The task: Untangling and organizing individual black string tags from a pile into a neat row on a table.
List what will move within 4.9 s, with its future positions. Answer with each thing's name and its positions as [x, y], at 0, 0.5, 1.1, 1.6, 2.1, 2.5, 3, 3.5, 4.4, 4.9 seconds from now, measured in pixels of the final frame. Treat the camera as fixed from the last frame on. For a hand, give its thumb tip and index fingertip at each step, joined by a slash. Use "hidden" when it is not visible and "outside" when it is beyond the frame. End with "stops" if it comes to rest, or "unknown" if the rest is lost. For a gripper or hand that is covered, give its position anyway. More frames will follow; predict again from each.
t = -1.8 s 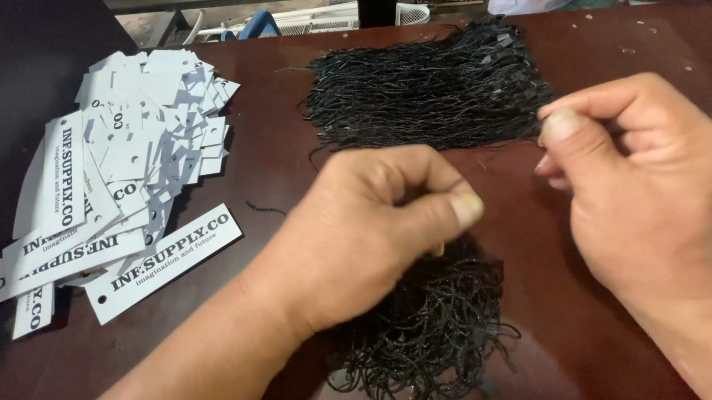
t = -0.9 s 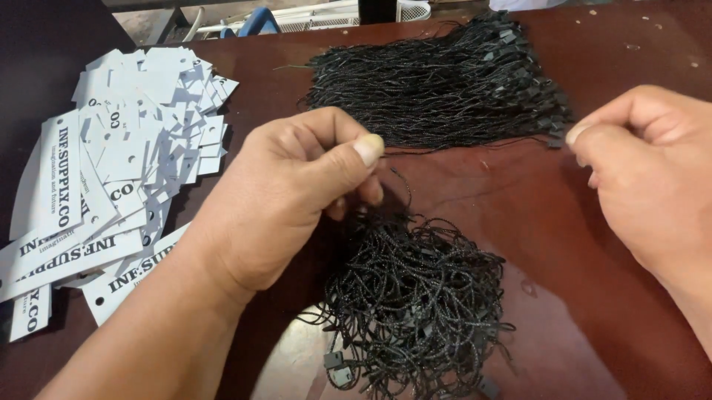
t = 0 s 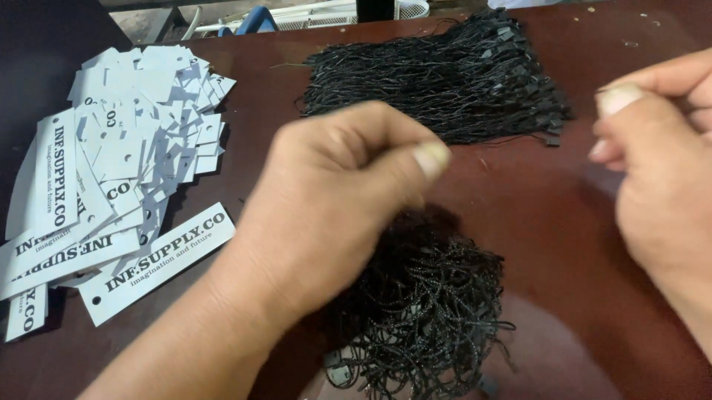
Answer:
tangled pile of black string tags: [417, 306] [417, 306] [417, 306] [417, 306] [414, 305] [435, 310] [430, 301] [433, 322] [424, 308] [418, 305]
black string tag: [521, 122] [439, 169] [436, 148] [437, 146] [432, 148] hidden hidden hidden hidden hidden
black string tag: hidden hidden hidden hidden hidden [460, 200] [458, 210] [474, 213] [459, 182] [473, 198]
left hand: [439, 152]/[440, 173] [342, 171]/[339, 186] [343, 142]/[331, 156] [279, 146]/[301, 108] [394, 218]/[368, 225] [447, 209]/[443, 212] [403, 224]/[430, 213] [490, 235]/[478, 202] [426, 199]/[442, 210] [431, 161]/[424, 181]
right hand: [620, 93]/[617, 89] [545, 151]/[543, 167] [530, 127]/[552, 153] [562, 116]/[568, 127] [544, 126]/[549, 123] [469, 198]/[465, 186] [478, 197]/[484, 202] [476, 219]/[489, 207] [506, 188]/[497, 177] [494, 172]/[496, 154]

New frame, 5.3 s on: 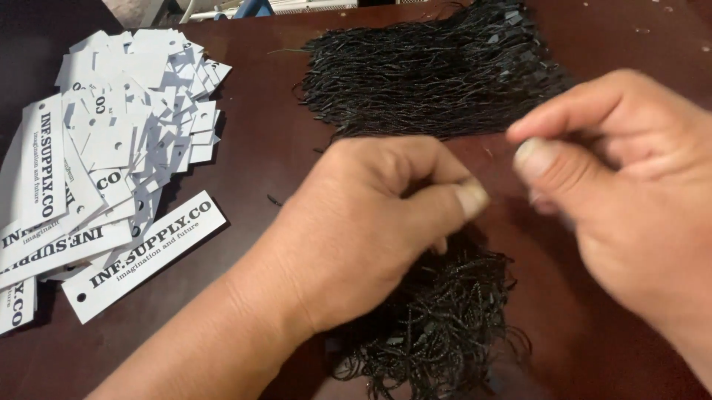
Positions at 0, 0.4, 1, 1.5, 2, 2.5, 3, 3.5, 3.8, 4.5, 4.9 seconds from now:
tangled pile of black string tags: [428, 317] [412, 290] [412, 308] [419, 325] [423, 314] [420, 325] [393, 325] stops
black string tag: [498, 176] [494, 128] [509, 164] [492, 150] [489, 184] [475, 204] [467, 160] [463, 148] [456, 175] [453, 155] [443, 173]
left hand: [482, 194]/[470, 222] [415, 146]/[395, 186] [383, 231]/[387, 245] [535, 179]/[490, 77] [395, 222]/[376, 241] [392, 245]/[354, 280] [360, 177]/[370, 193] [349, 150]/[364, 151] [342, 201]/[356, 200] [323, 153]/[347, 150] [332, 173]/[358, 176]
right hand: [516, 145]/[526, 129] [591, 110]/[598, 101] [636, 98]/[639, 88] [499, 131]/[497, 120] [563, 143]/[557, 134] [552, 161]/[541, 157] [559, 148]/[553, 153] [555, 149]/[550, 142] [562, 151]/[544, 152] [560, 148]/[526, 151] [538, 163]/[498, 158]

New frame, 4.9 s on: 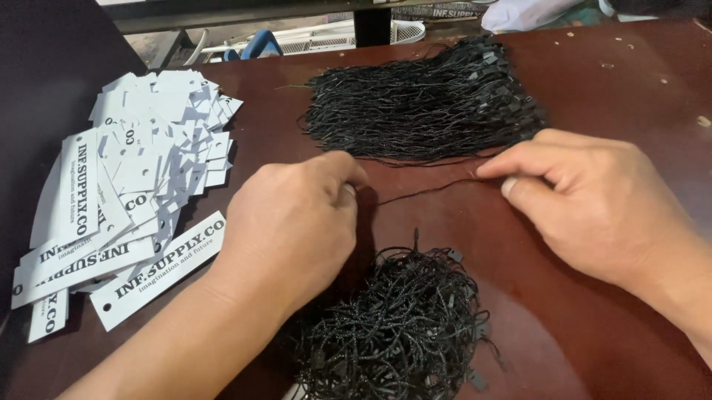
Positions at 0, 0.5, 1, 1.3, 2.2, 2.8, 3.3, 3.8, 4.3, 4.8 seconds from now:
tangled pile of black string tags: [389, 327] [389, 327] [389, 327] [389, 327] [389, 327] [389, 327] [389, 327] [393, 323] [395, 329] [402, 339]
black string tag: [428, 190] [433, 169] [438, 165] [435, 159] [435, 159] [434, 158] [434, 158] hidden hidden hidden
left hand: [333, 191]/[357, 193] [328, 178]/[336, 193] [325, 172]/[335, 179] [328, 167]/[331, 174] [329, 151]/[327, 153] [357, 175]/[360, 187] [391, 218]/[387, 227] [439, 240]/[447, 224] [424, 250]/[433, 250] [451, 260]/[457, 239]
right hand: [515, 181]/[481, 176] [538, 167]/[533, 168] [550, 154]/[544, 158] [541, 149]/[545, 154] [546, 130]/[557, 143] [547, 139]/[557, 110] [538, 138]/[540, 116] [529, 152]/[514, 136] [522, 155]/[510, 143] [519, 153]/[508, 148]

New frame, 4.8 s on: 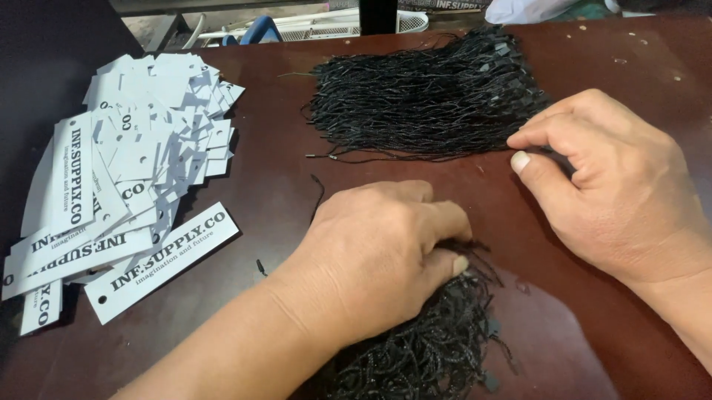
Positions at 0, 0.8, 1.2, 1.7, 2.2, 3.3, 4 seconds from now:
tangled pile of black string tags: [406, 339] [397, 323] [400, 326] [398, 319] [405, 333] [386, 318] [386, 318]
black string tag: hidden [445, 198] [455, 196] [473, 191] [488, 176] [443, 168] [438, 155]
left hand: [458, 260]/[463, 238] [437, 182]/[426, 211] [445, 197]/[439, 223] [441, 175]/[393, 223] [464, 209]/[454, 232] [324, 185]/[327, 202] [337, 155]/[322, 171]
right hand: [528, 151]/[517, 146] [441, 215]/[454, 211] [449, 218]/[462, 198] [495, 186]/[518, 184] [527, 136]/[539, 126] [554, 144]/[551, 142] [534, 142]/[547, 148]

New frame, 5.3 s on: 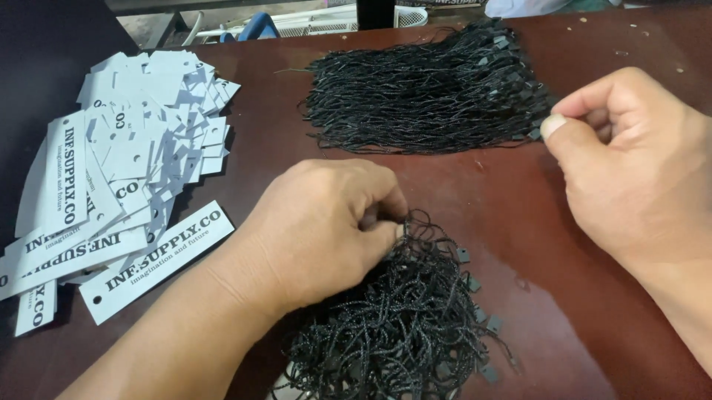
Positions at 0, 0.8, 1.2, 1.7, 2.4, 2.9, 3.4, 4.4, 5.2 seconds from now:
tangled pile of black string tags: [389, 317] [398, 336] [403, 326] [400, 325] [406, 333] [388, 315] stops
black string tag: hidden [444, 221] [454, 205] [456, 185] [455, 192] [457, 153] [472, 151] [440, 149] [445, 151]
left hand: [390, 227]/[394, 227] [431, 228]/[421, 226] [449, 201]/[447, 219] [435, 201]/[429, 232] [466, 228]/[484, 181] [408, 155]/[403, 180] [424, 191]/[409, 201] [340, 145]/[331, 159] [337, 130]/[344, 126]
right hand: [556, 118]/[558, 120] [444, 224]/[440, 218] [444, 220]/[456, 187] [489, 170]/[485, 173] [476, 173]/[474, 172] [521, 134]/[518, 134] [588, 101]/[588, 100] [533, 135]/[550, 145] [468, 203]/[460, 184]

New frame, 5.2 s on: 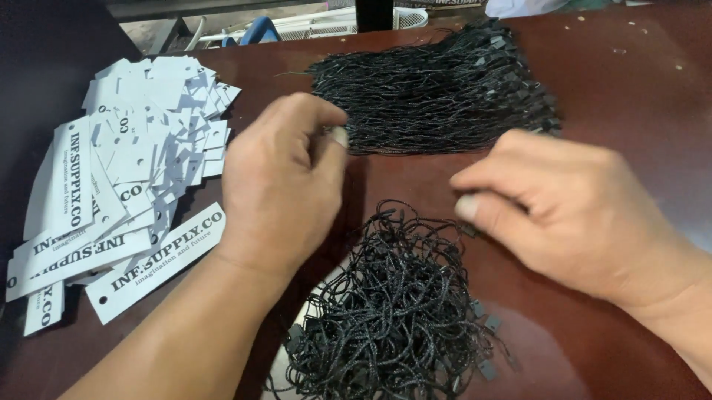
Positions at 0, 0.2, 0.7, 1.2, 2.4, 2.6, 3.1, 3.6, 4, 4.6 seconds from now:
tangled pile of black string tags: [387, 311] [387, 311] [387, 311] [394, 327] [380, 308] [380, 308] [380, 308] [380, 308] [378, 294] [371, 288]
black string tag: [445, 226] [441, 227] [443, 223] [465, 178] [441, 159] [437, 167] [436, 149] [438, 154] hidden hidden
left hand: [333, 132]/[340, 128] [361, 161]/[366, 163] [366, 164]/[369, 169] [435, 194]/[429, 215] [332, 173]/[331, 196] [322, 183]/[328, 198] [331, 146]/[327, 161] [380, 154]/[372, 161] [399, 208]/[373, 206] [372, 175]/[372, 185]
right hand: [462, 202]/[454, 184] [458, 202]/[453, 208] [467, 192]/[486, 208] [491, 156]/[494, 136] [554, 136]/[547, 136] [550, 144]/[546, 142] [536, 130]/[547, 138] [501, 184]/[498, 193] [474, 265]/[469, 276] [452, 243]/[450, 242]

